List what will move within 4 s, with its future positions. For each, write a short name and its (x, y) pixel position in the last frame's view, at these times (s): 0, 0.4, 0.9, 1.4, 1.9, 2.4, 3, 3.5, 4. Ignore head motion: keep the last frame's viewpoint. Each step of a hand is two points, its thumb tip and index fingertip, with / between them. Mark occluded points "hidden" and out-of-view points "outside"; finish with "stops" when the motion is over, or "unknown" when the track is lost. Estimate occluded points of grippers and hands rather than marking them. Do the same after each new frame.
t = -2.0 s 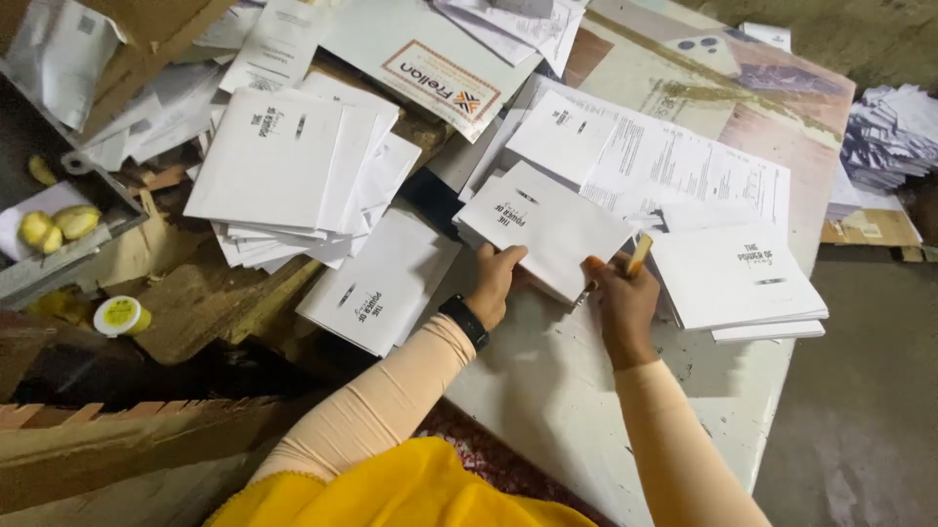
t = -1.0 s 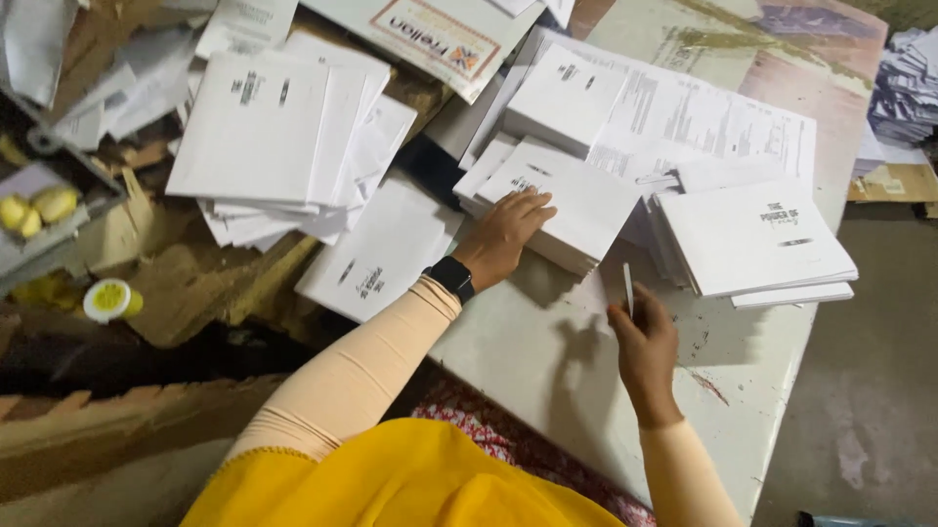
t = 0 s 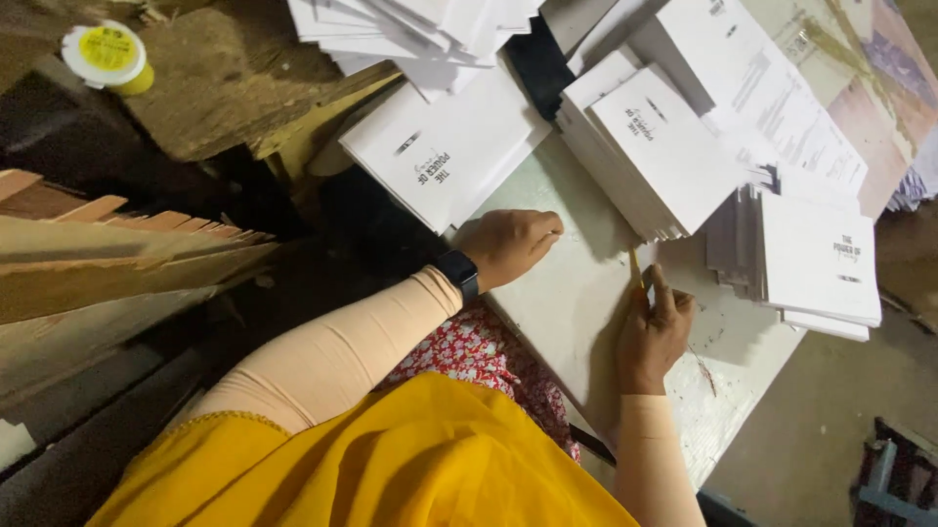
flat folding stick: (636, 268) (637, 270) (639, 267) (661, 264) (672, 301) (672, 305) stops
left hand: (549, 233)/(552, 234) (547, 233)/(550, 233) (553, 233)/(556, 233) (594, 225)/(599, 215) (646, 199)/(709, 160) (670, 206)/(698, 190) (663, 200)/(723, 204) (655, 195)/(699, 186) (671, 231)/(708, 203)
right hand: (645, 290)/(656, 270) (642, 283)/(649, 267) (647, 282)/(658, 263) (654, 288)/(671, 270) (674, 323)/(682, 304) (671, 331)/(677, 310) (672, 334)/(678, 313) (679, 333)/(681, 312) (683, 332)/(684, 313)

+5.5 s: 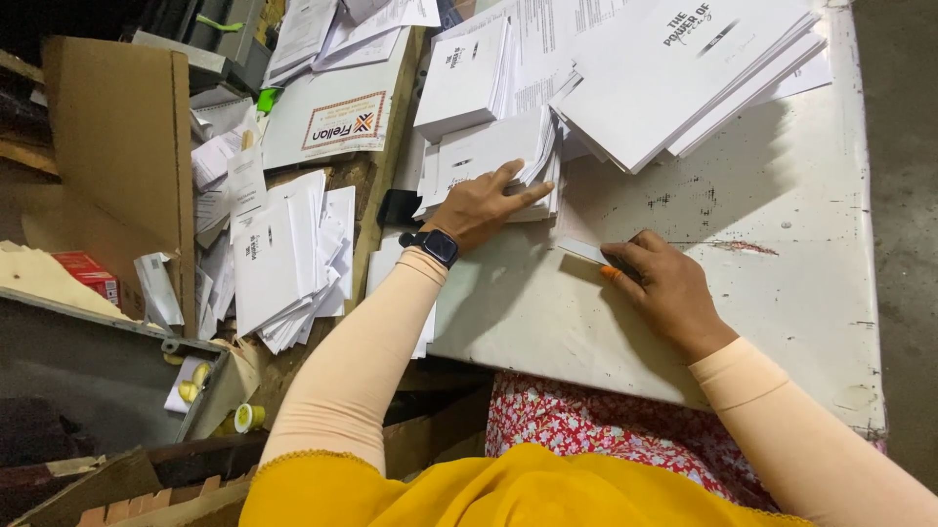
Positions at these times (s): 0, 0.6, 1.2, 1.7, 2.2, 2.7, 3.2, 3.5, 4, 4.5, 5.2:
left hand: (514, 200)/(546, 182) (533, 207)/(525, 192) (537, 211)/(541, 186) (530, 207)/(540, 190) (529, 205)/(539, 194) (526, 206)/(530, 203) (535, 199)/(532, 200) (550, 221)/(532, 206) (545, 204)/(529, 201) (528, 194)/(557, 180) (548, 209)/(545, 215)

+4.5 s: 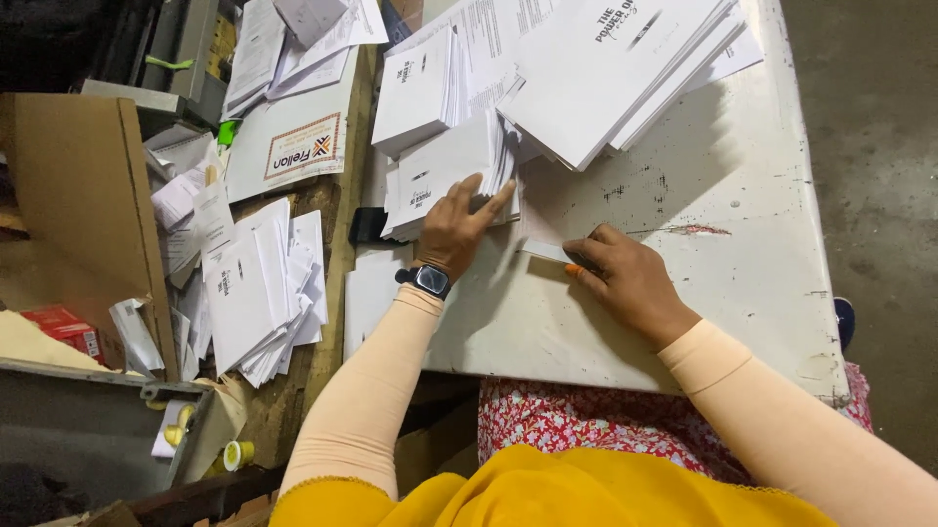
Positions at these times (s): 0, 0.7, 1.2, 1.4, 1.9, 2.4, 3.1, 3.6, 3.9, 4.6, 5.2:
flat folding stick: (548, 252) (546, 251) (544, 255) (550, 247) (542, 248) (635, 136) (702, 99) (690, 61) (680, 183) (631, 285) (628, 283)
bundle of folded sheets with title page: (608, 62) (608, 62) (608, 62) (608, 62) (608, 62) (608, 62) (616, 66) (610, 73) (595, 170) (571, 298) (579, 303)
left hand: (484, 201)/(509, 185) (504, 214)/(502, 220) (506, 255)/(510, 249) (416, 306)/(424, 290) (370, 363)/(365, 348) (418, 347)/(420, 331) (588, 128)/(589, 105) (567, 141)/(572, 113) (489, 210)/(463, 178) (523, 341)/(527, 334) (515, 341)/(524, 316)
right hand: (576, 267)/(567, 247) (577, 266)/(566, 247) (559, 273)/(559, 249) (568, 266)/(566, 243) (560, 275)/(569, 261) (633, 184)/(625, 165) (675, 128)/(675, 93) (633, 108)/(656, 97) (625, 205)/(659, 199) (590, 314)/(613, 296) (596, 312)/(605, 294)

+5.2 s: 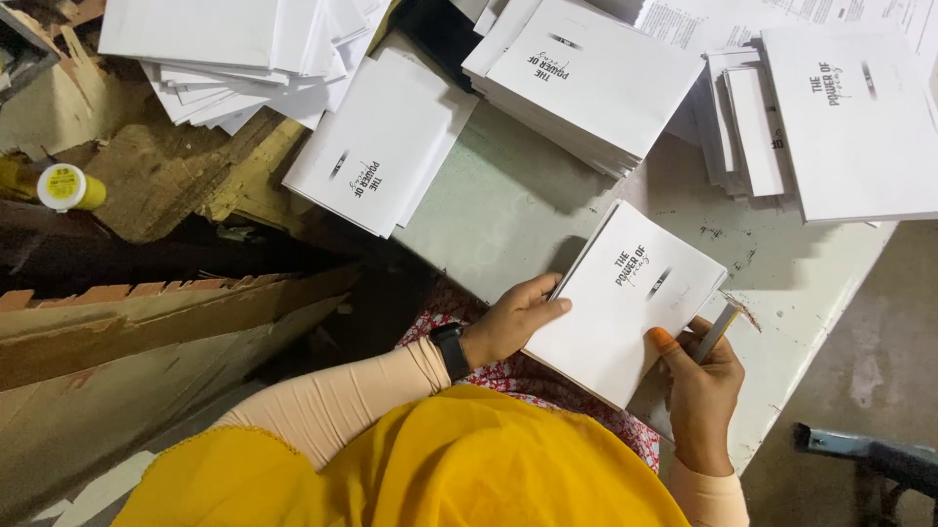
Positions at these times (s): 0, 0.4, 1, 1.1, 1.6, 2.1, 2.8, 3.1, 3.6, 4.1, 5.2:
flat folding stick: (715, 334) (713, 334) (761, 347) (769, 353) (710, 320) (640, 307) (688, 335) (638, 324) (662, 324) (655, 330) (787, 401)
bundle of folded sheets with title page: (626, 303) (631, 306) (681, 309) (689, 314) (621, 299) (639, 288) (634, 293) (639, 289) (642, 296) (641, 299) (730, 342)
folded printed text sheet: hidden hidden (576, 278) (573, 276) (565, 243) (598, 257) (566, 245) (577, 249) (585, 279) (582, 280) (526, 234)
left hand: (564, 303)/(558, 273) (556, 300)/(556, 272) (540, 285)/(557, 261) (533, 280)/(545, 249) (558, 297)/(563, 286) (586, 325)/(597, 307) (565, 324)/(571, 288) (575, 335)/(582, 295) (557, 318)/(553, 238) (549, 324)/(554, 248) (483, 314)/(505, 274)
right hand: (660, 332)/(675, 322) (662, 335)/(677, 332) (706, 342)/(725, 373) (712, 350)/(729, 376) (652, 320)/(669, 321) (588, 312)/(605, 318) (647, 324)/(685, 284) (624, 314)/(610, 299) (638, 335)/(632, 318) (643, 335)/(626, 306) (759, 380)/(772, 377)

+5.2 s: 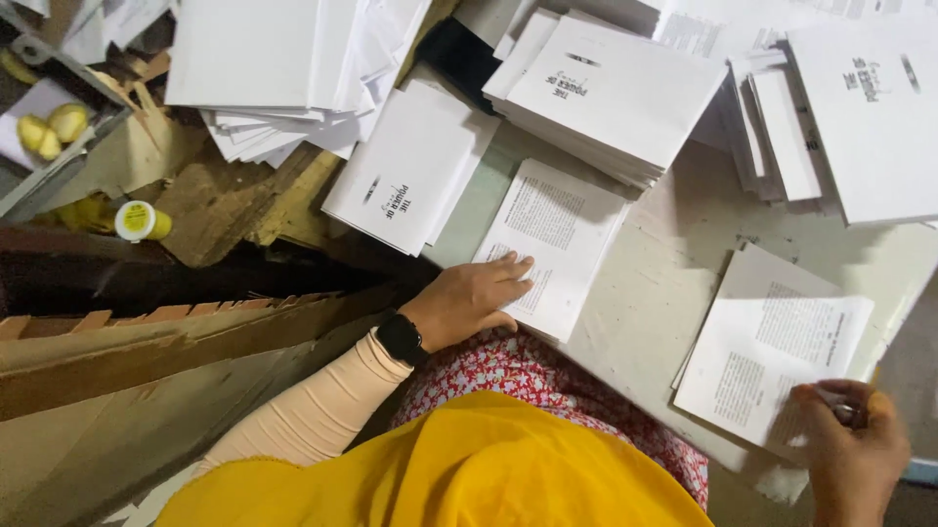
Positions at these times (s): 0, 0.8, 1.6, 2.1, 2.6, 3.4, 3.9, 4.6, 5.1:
flat folding stick: (841, 414) hidden (524, 296) (665, 360) (729, 347) (738, 390) (839, 368) (771, 348) (773, 349)
bundle of folded sheets with title page: (772, 351) (809, 342) stops
folded printed text sheet: (548, 246) (537, 270) (530, 261) (579, 286) (636, 312) (661, 345) (743, 318) (723, 316) (725, 314)
left hand: (509, 326)/(529, 285) (449, 253)/(463, 260) (478, 293)/(449, 276) (504, 341)/(483, 293) (536, 348)/(525, 286) (578, 369)/(572, 353) (631, 360)/(634, 306) (626, 323)/(664, 306) (628, 321)/(656, 300)
right hand: (808, 392)/(822, 389) (639, 319)/(636, 288) (543, 278)/(522, 241) (692, 310)/(613, 305) (649, 353)/(663, 346) (668, 387)/(687, 395) (755, 365)/(778, 387) (729, 353)/(738, 361) (729, 350)/(740, 335)

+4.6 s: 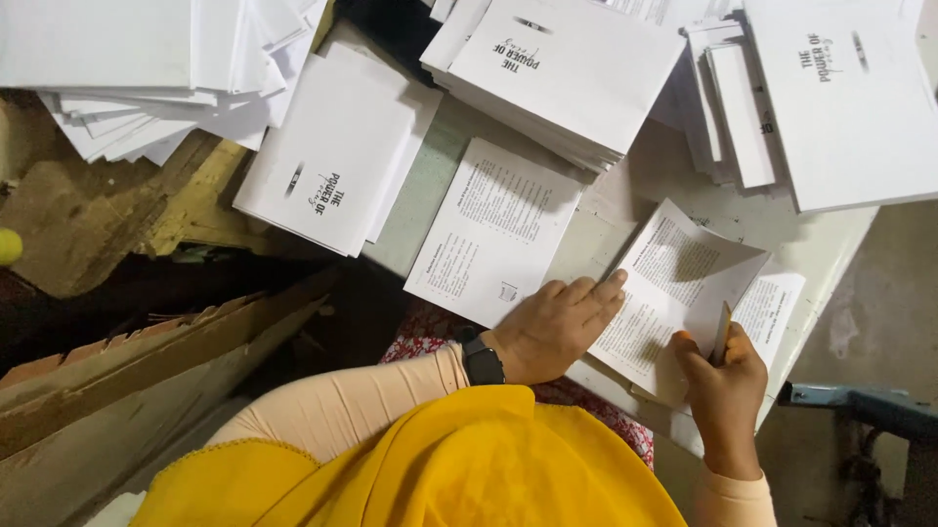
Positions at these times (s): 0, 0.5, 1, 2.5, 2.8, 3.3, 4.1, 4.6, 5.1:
flat folding stick: (723, 332) (723, 333) (722, 330) (715, 331) (714, 329) (714, 327) (712, 331) (629, 316) (584, 306)
folded printed text sheet: (677, 300) (677, 296) (675, 292) (666, 290) (664, 289) (676, 290) (685, 292) (678, 289) (670, 279)
left hand: (586, 316)/(623, 297) (587, 314)/(615, 290) (583, 310)/(615, 285) (581, 313)/(608, 283) (578, 312)/(607, 282) (599, 333)/(613, 285) (615, 344)/(613, 288) (606, 336)/(612, 284) (593, 322)/(585, 333)
right hand: (684, 339)/(692, 346) (683, 334)/(693, 318) (680, 332)/(690, 323) (674, 329)/(686, 340) (677, 330)/(694, 355) (651, 356)/(708, 324) (648, 351)/(716, 315) (648, 329)/(636, 293) (614, 299)/(596, 263)

